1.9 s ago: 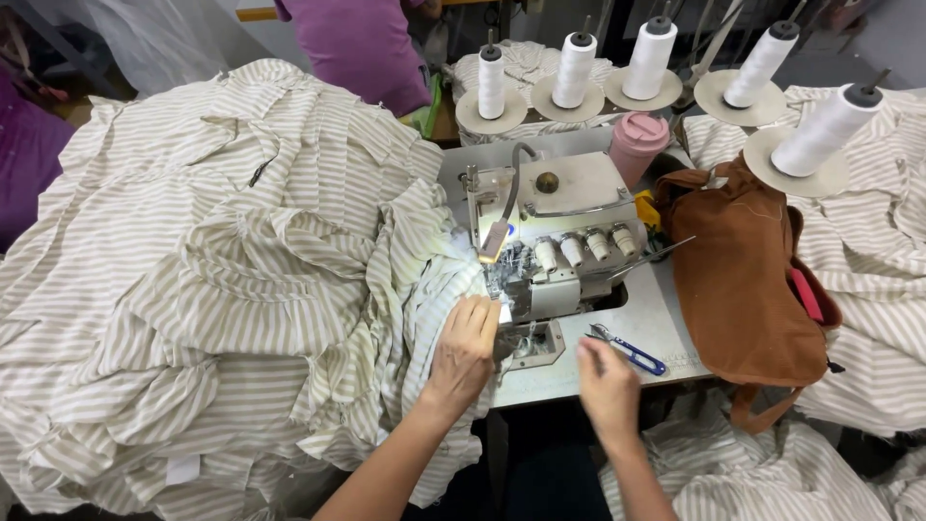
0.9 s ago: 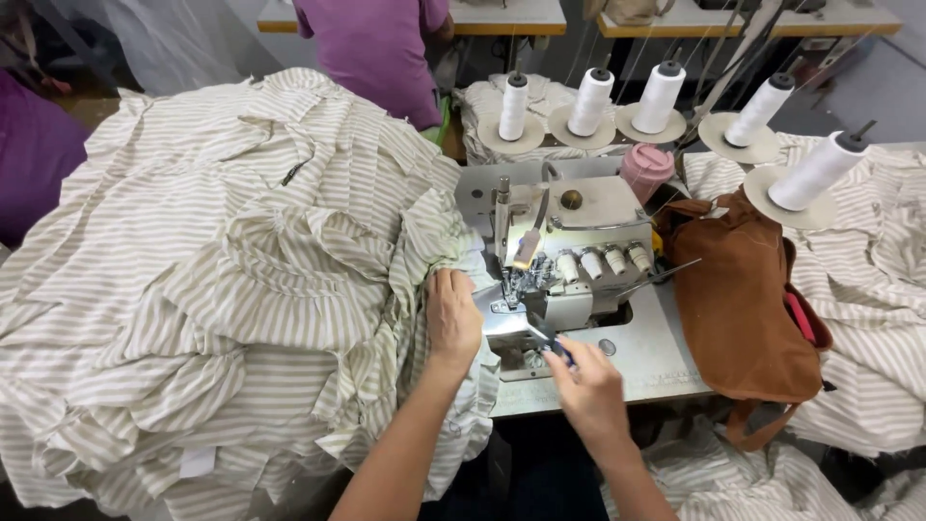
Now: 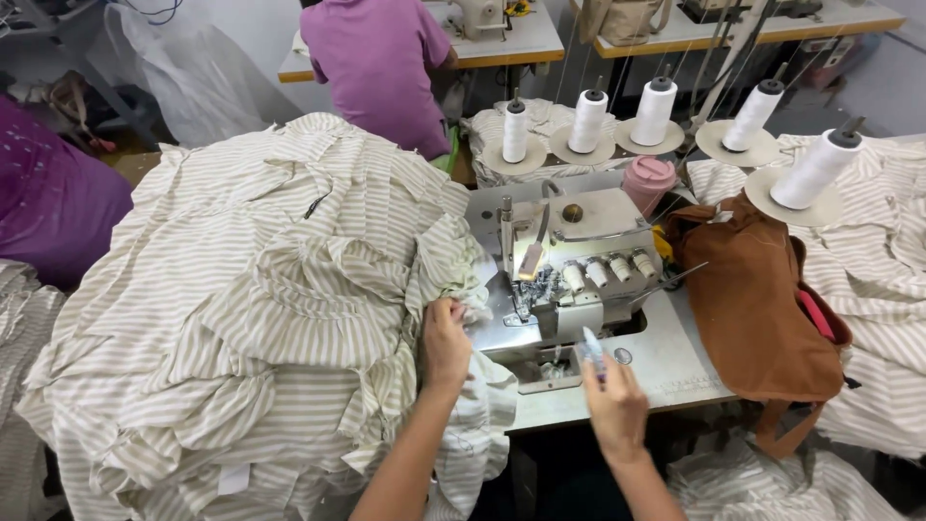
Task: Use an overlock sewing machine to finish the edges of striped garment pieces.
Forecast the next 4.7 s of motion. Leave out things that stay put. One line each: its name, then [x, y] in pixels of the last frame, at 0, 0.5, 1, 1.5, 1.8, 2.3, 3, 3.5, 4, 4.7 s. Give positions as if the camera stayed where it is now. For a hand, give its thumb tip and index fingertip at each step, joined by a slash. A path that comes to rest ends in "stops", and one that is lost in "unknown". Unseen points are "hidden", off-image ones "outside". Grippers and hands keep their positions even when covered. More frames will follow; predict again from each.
blue-handled thread snips: [595, 352] [621, 365] stops
beige striped garment: [408, 326] [459, 346] [536, 434] [375, 412] [418, 417] [463, 432] outside [501, 520] [488, 451] [507, 446]
left hand: [453, 318]/[455, 312] [589, 415]/[558, 417] outside [273, 322]/[196, 316] [386, 344]/[398, 300] [411, 368]/[432, 348] [469, 484]/[472, 487] outside [460, 451]/[472, 454] [481, 420]/[476, 431]
right hand: [586, 365]/[594, 356] [426, 467]/[433, 431] [737, 450]/[712, 421] [487, 395]/[479, 380] [509, 422]/[531, 381] [565, 426]/[557, 424] [529, 504]/[526, 488] [508, 478]/[511, 457] [503, 420]/[509, 429] [525, 407]/[528, 414]

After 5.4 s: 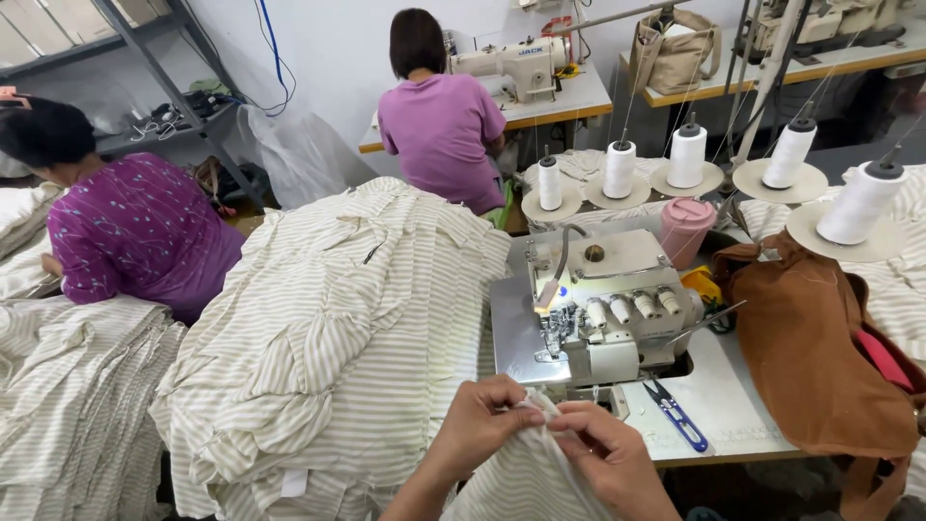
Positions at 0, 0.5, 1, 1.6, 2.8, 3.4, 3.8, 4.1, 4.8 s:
beige striped garment: [528, 478] [493, 418] [553, 481] [534, 475] [570, 509] [575, 502] stops
left hand: [544, 416]/[528, 418] [454, 242]/[440, 250] [534, 348]/[524, 344] [502, 356]/[506, 348] [573, 423]/[569, 415] [574, 431]/[568, 419] [580, 434]/[573, 429] [583, 447]/[565, 427] [576, 419]/[565, 422]

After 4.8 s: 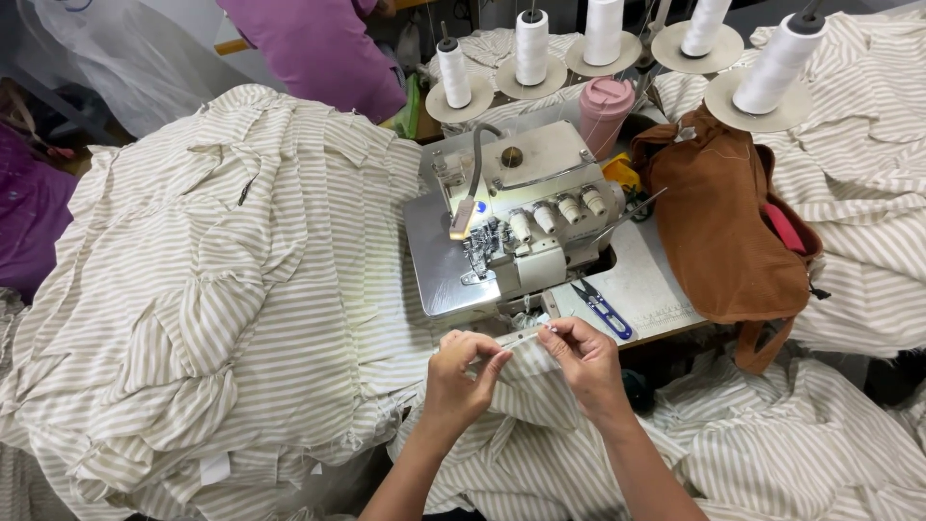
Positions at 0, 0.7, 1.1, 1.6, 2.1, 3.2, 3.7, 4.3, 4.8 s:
beige striped garment: [521, 434] [481, 405] [479, 408] [500, 412] [493, 405] [449, 383] [450, 380] [441, 364] [429, 353]
left hand: [511, 354]/[500, 361] [459, 285]/[451, 278] [458, 287]/[452, 280] [479, 326]/[492, 306] [468, 318]/[491, 303] [360, 313]/[351, 340] [436, 337]/[427, 360] [437, 391]/[444, 395] [461, 397]/[460, 388]
right hand: [540, 335]/[539, 336] [498, 278]/[502, 281] [500, 277]/[502, 273] [508, 351]/[525, 374] [506, 349]/[504, 362] [509, 463]/[550, 476] [504, 410]/[508, 417] [491, 412]/[494, 408] [490, 349]/[496, 347]

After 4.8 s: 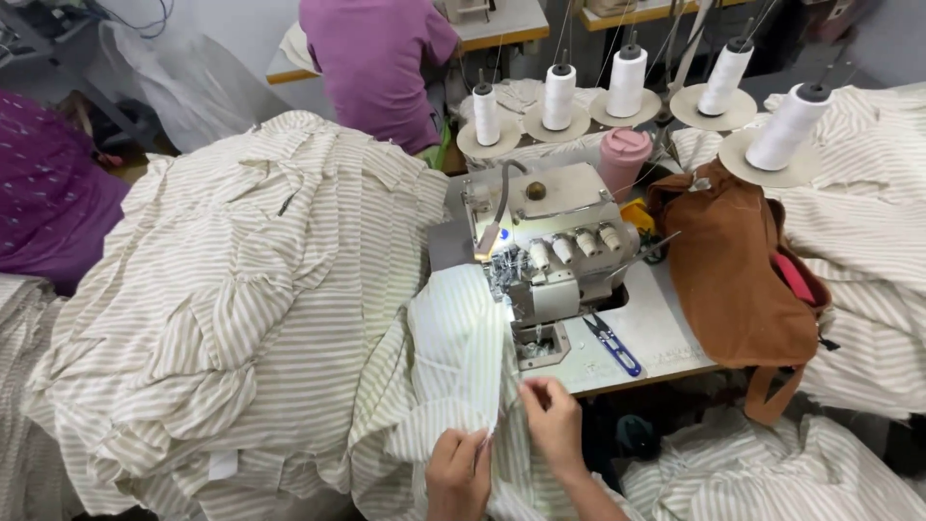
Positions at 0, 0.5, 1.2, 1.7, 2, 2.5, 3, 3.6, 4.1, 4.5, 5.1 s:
blue-handled thread snips: [612, 344] [612, 344] [612, 344] [612, 344] [612, 344] [612, 344] [612, 344] [612, 360] [615, 394] [518, 336] hidden
beige striped garment: [456, 391] [453, 402] [450, 405] [443, 397] [438, 390] [471, 390] [465, 394] [482, 414] [481, 420] [476, 415] [467, 404]
left hand: [486, 439]/[486, 430] [505, 445]/[507, 433] [515, 432]/[512, 442] [501, 374]/[509, 381] [503, 349]/[498, 360] [443, 275]/[446, 276] [474, 280]/[464, 302] [466, 301]/[480, 293] [479, 289]/[487, 301] [473, 299]/[482, 294] [475, 297]/[478, 295]
right hand: [514, 393]/[520, 391] [515, 440]/[525, 459] [519, 451]/[526, 472] [503, 388]/[502, 395] [512, 398]/[521, 414] [523, 398]/[533, 417] [523, 398]/[535, 419] [618, 377]/[629, 355] [623, 405]/[621, 407] [537, 348]/[540, 312] [500, 323]/[504, 312]

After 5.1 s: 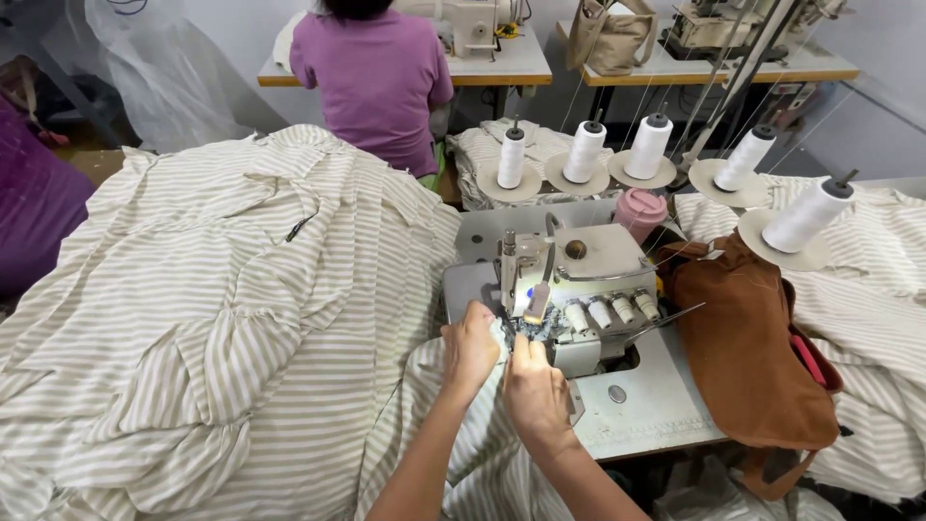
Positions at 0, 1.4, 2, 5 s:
left hand: [484, 323]/[489, 321] [426, 447]/[397, 409] [400, 323]/[402, 309] outside
right hand: [517, 352]/[520, 341] [536, 423]/[543, 391] outside unknown

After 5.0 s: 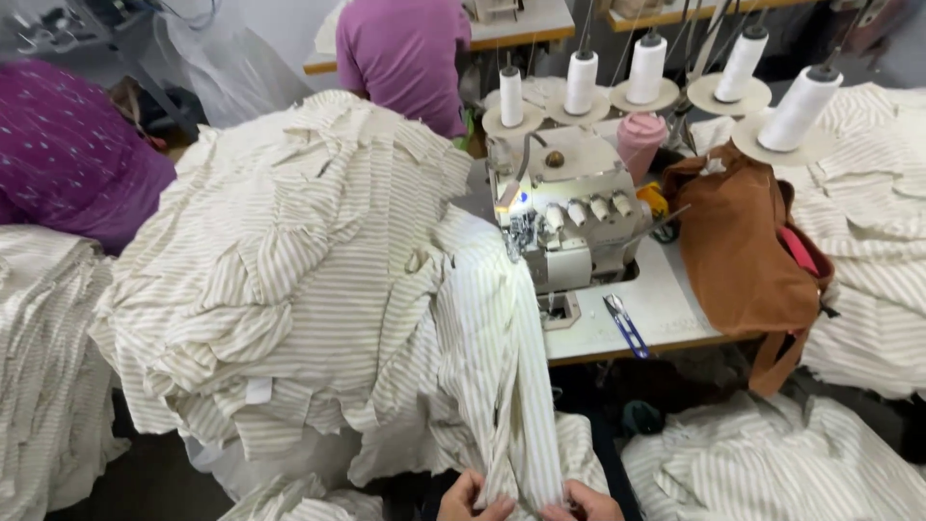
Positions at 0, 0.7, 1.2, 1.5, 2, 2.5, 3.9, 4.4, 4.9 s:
beige striped garment: [485, 369] [491, 351] [488, 355] [486, 354] [487, 337] stops
left hand: [512, 492]/[486, 495] [468, 442]/[474, 433] [456, 444]/[448, 428] [454, 454]/[450, 474] [523, 474]/[529, 469] [527, 474]/[532, 477] unknown

